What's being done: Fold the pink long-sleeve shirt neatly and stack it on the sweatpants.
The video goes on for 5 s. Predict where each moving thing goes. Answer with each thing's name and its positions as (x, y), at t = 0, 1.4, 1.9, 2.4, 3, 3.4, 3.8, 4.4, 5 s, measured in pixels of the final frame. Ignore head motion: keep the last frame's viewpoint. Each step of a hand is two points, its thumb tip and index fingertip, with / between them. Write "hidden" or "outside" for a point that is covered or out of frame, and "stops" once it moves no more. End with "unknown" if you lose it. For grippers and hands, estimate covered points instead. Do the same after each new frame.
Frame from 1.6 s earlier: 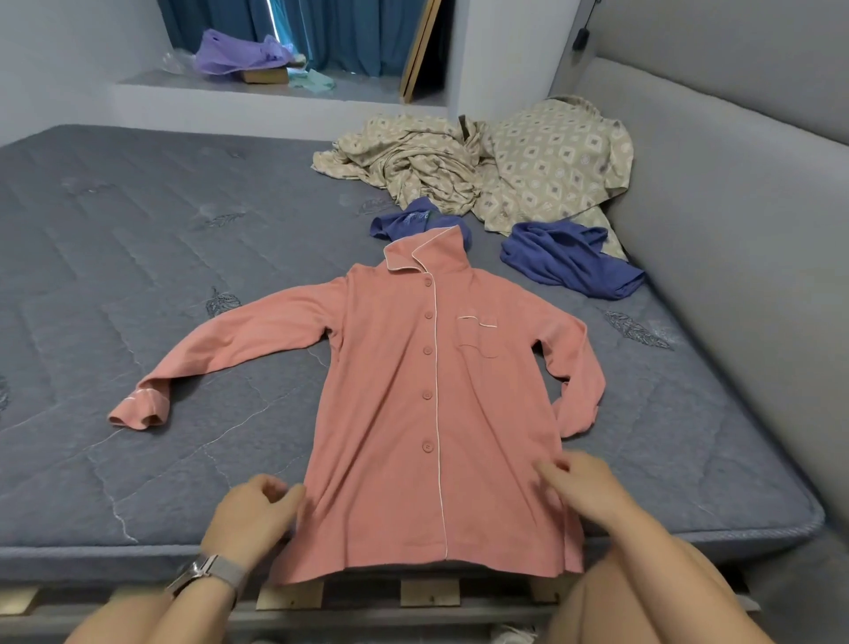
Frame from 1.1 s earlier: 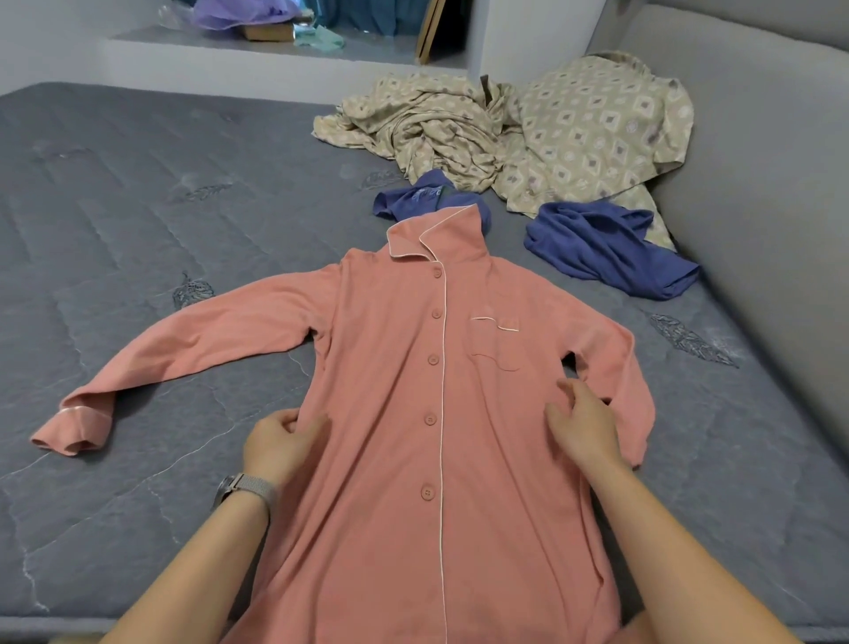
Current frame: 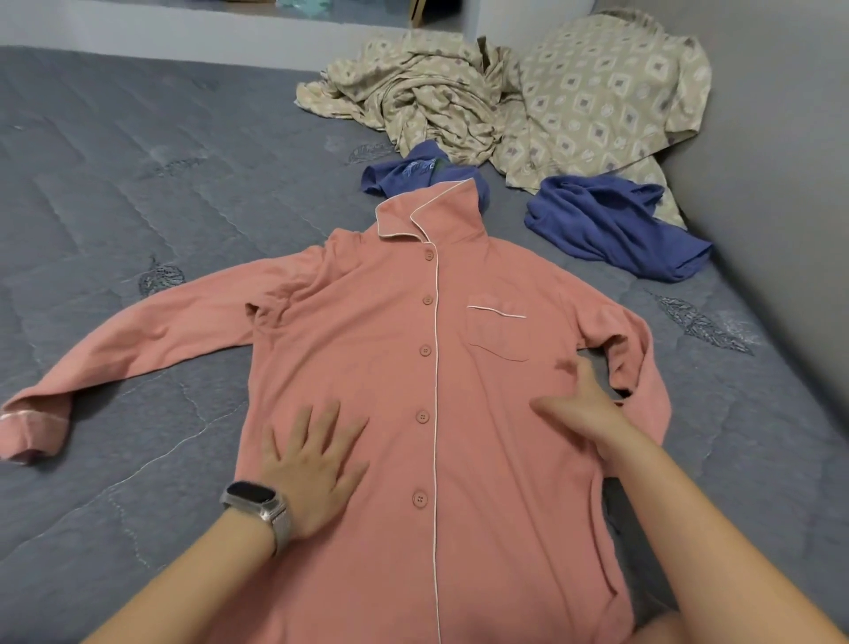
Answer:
pink long-sleeve shirt: (422, 405) (422, 405) (420, 403) (426, 410) (418, 407) (418, 398) (411, 411) (433, 425) (434, 437)
left hand: (361, 458)/(364, 405) outside/(395, 585) (482, 519)/(441, 448) (485, 522)/(440, 448) (517, 400)/(489, 406) (530, 358)/(535, 349) (500, 371)/(471, 363) (594, 583)/(558, 559) outside/(518, 613)
right hand: (537, 399)/(558, 363) (645, 509)/(663, 494) (664, 391)/(647, 398) (564, 467)/(524, 440) (563, 473)/(566, 482) (556, 372)/(549, 366) (587, 382)/(587, 390) (582, 459)/(571, 454) (596, 609)/(595, 572)

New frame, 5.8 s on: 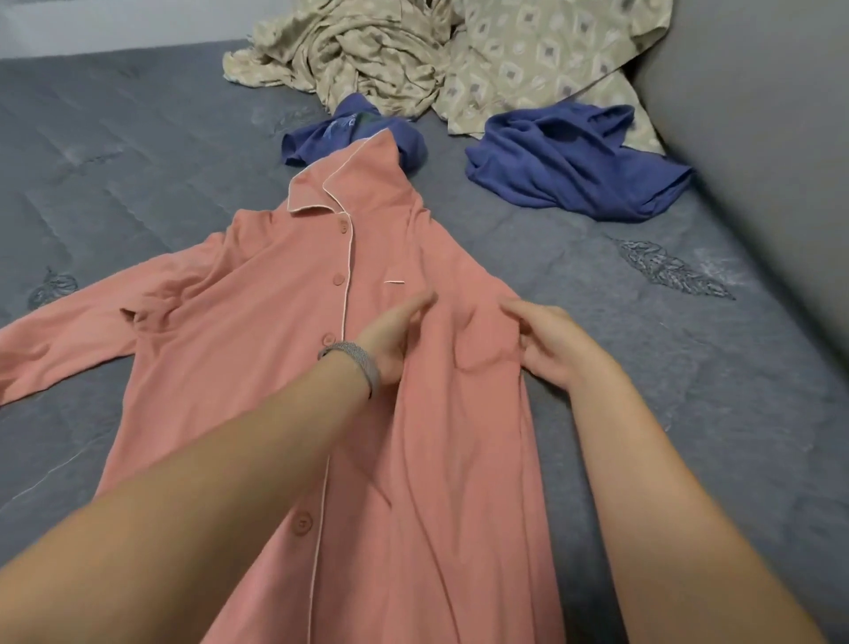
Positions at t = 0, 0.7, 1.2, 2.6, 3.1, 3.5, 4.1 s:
pink long-sleeve shirt: (338, 398) (326, 414) (306, 434) (268, 446) (338, 421) (329, 427) (339, 421)
left hand: (438, 295)/(451, 310) (428, 386)/(425, 347) outside/(392, 570) (101, 572)/(149, 544) (196, 449)/(177, 471) (172, 413)/(173, 377) (118, 400)/(105, 384)
right hand: (494, 307)/(487, 308) (523, 318)/(522, 285) (380, 529)/(428, 442) (398, 551)/(412, 478) (191, 578)/(262, 469) (146, 620)/(140, 591) outside/(139, 635)

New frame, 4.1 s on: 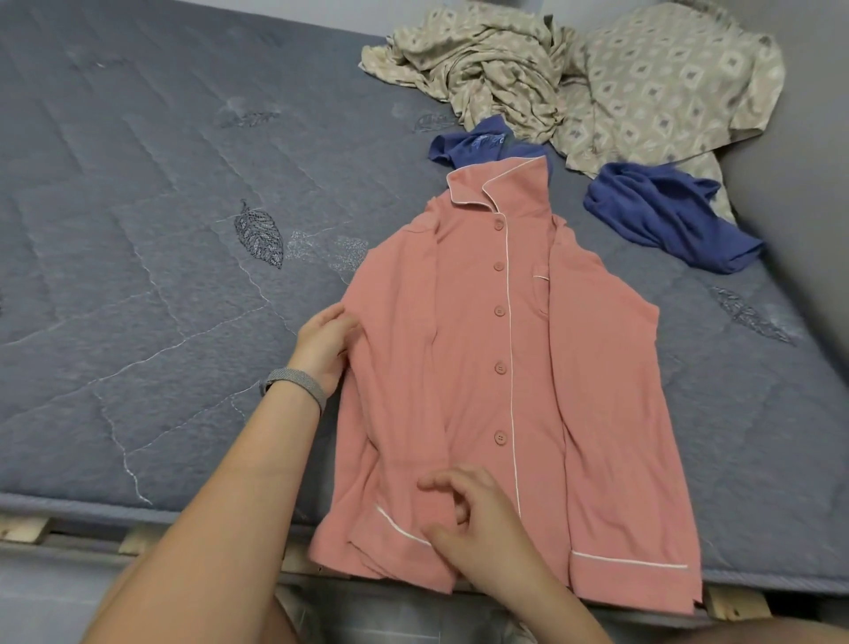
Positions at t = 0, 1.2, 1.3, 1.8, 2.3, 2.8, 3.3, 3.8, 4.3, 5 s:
pink long-sleeve shirt: (501, 374) (498, 378) (499, 376) (499, 371) (488, 369) (488, 369) (467, 338) (471, 343) (475, 344) (491, 361)
left hand: (360, 320)/(357, 305) (382, 302)/(339, 294) (391, 342)/(338, 320) (367, 504)/(346, 520) (385, 504)/(366, 430) (444, 296)/(445, 287) (476, 207)/(433, 190) (442, 211)/(444, 207) (472, 214)/(454, 210) (422, 230)/(421, 225)
right hand: (425, 531)/(412, 485) (405, 441)/(406, 379) (406, 442)/(408, 379) (426, 449)/(418, 409) (545, 452)/(548, 411) (560, 298)/(556, 285) (536, 213)/(559, 206) (563, 246)/(567, 234) (547, 203)/(544, 222) (590, 249)/(588, 241)

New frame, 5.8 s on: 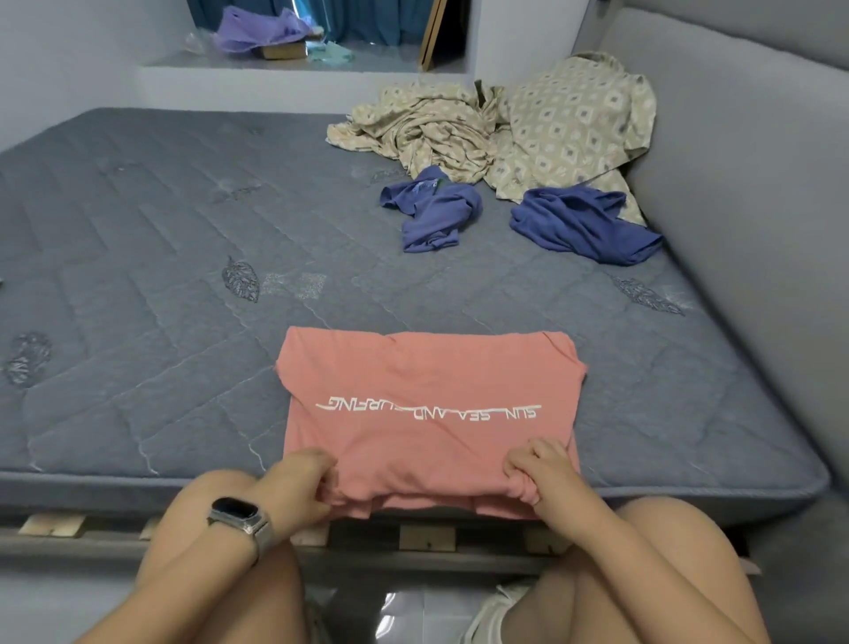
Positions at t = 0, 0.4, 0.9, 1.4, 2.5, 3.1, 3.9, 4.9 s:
pink long-sleeve shirt: (431, 418) (428, 421) (429, 421) (430, 422) (432, 423) (431, 424) (355, 407) (357, 418)
left hand: (344, 500)/(332, 490) (293, 424)/(294, 422) (316, 427)/(323, 434) (315, 414)/(311, 449) (278, 440)/(266, 474) (308, 437)/(305, 453) (259, 375)/(298, 385) (320, 409)/(318, 423)
right hand: (525, 490)/(505, 481) (577, 457)/(565, 443) (543, 416)/(538, 432) (558, 418)/(557, 449) (617, 468)/(610, 475) (546, 453)/(564, 455) (257, 434)/(264, 430) (400, 438)/(413, 405)

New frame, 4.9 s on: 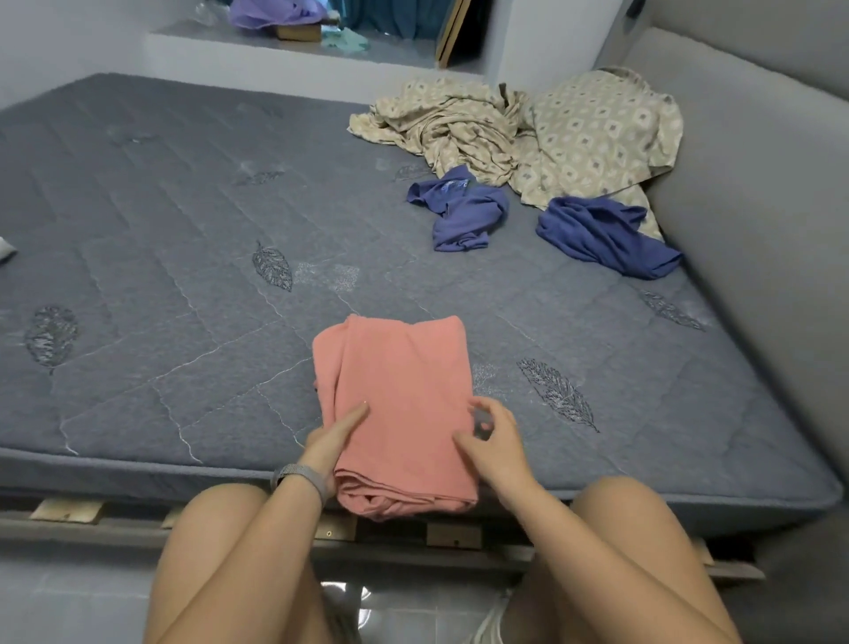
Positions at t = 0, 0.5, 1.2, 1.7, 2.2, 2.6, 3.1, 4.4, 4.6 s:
pink long-sleeve shirt: (398, 414) (395, 416) (390, 359) outside outside outside outside outside outside
left hand: (377, 404)/(365, 418) (381, 398)/(354, 418) (357, 317)/(344, 323) outside outside unknown
right hand: (452, 437)/(465, 405) (421, 399)/(432, 397) (412, 329)/(417, 329) outside outside unknown

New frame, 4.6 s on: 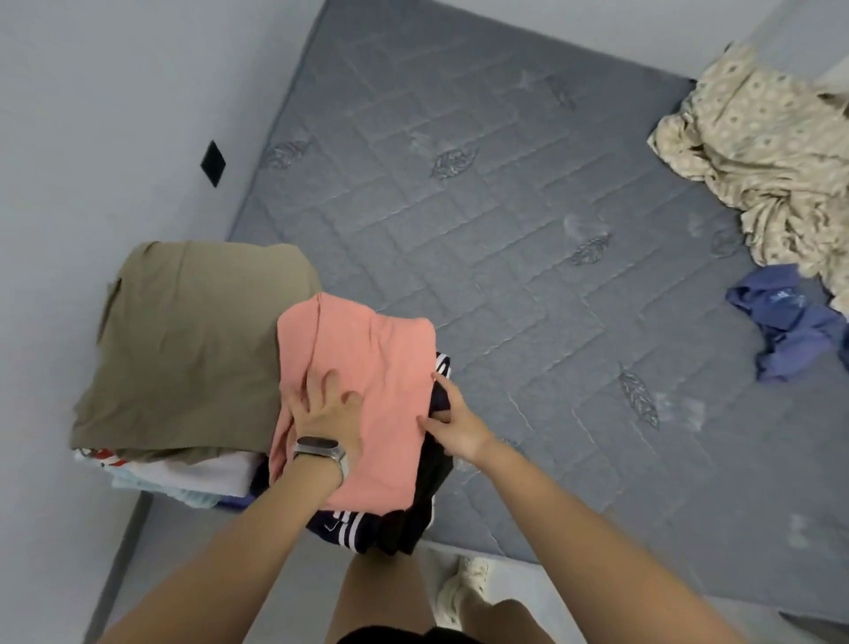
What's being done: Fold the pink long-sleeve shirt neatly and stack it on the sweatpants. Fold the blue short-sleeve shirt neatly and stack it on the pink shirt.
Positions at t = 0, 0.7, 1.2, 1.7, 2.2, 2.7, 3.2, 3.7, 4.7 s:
blue shirt with floral print: (789, 319) (789, 319) (789, 319) (789, 319) (792, 319) (798, 317) outside outside outside
left hand: (359, 432)/(356, 390) (746, 507)/(748, 451) outside (845, 374)/(824, 374) (815, 371)/(797, 367) (814, 376)/(812, 380) outside outside outside
right hand: (420, 416)/(434, 374) outside outside outside outside outside outside outside outside

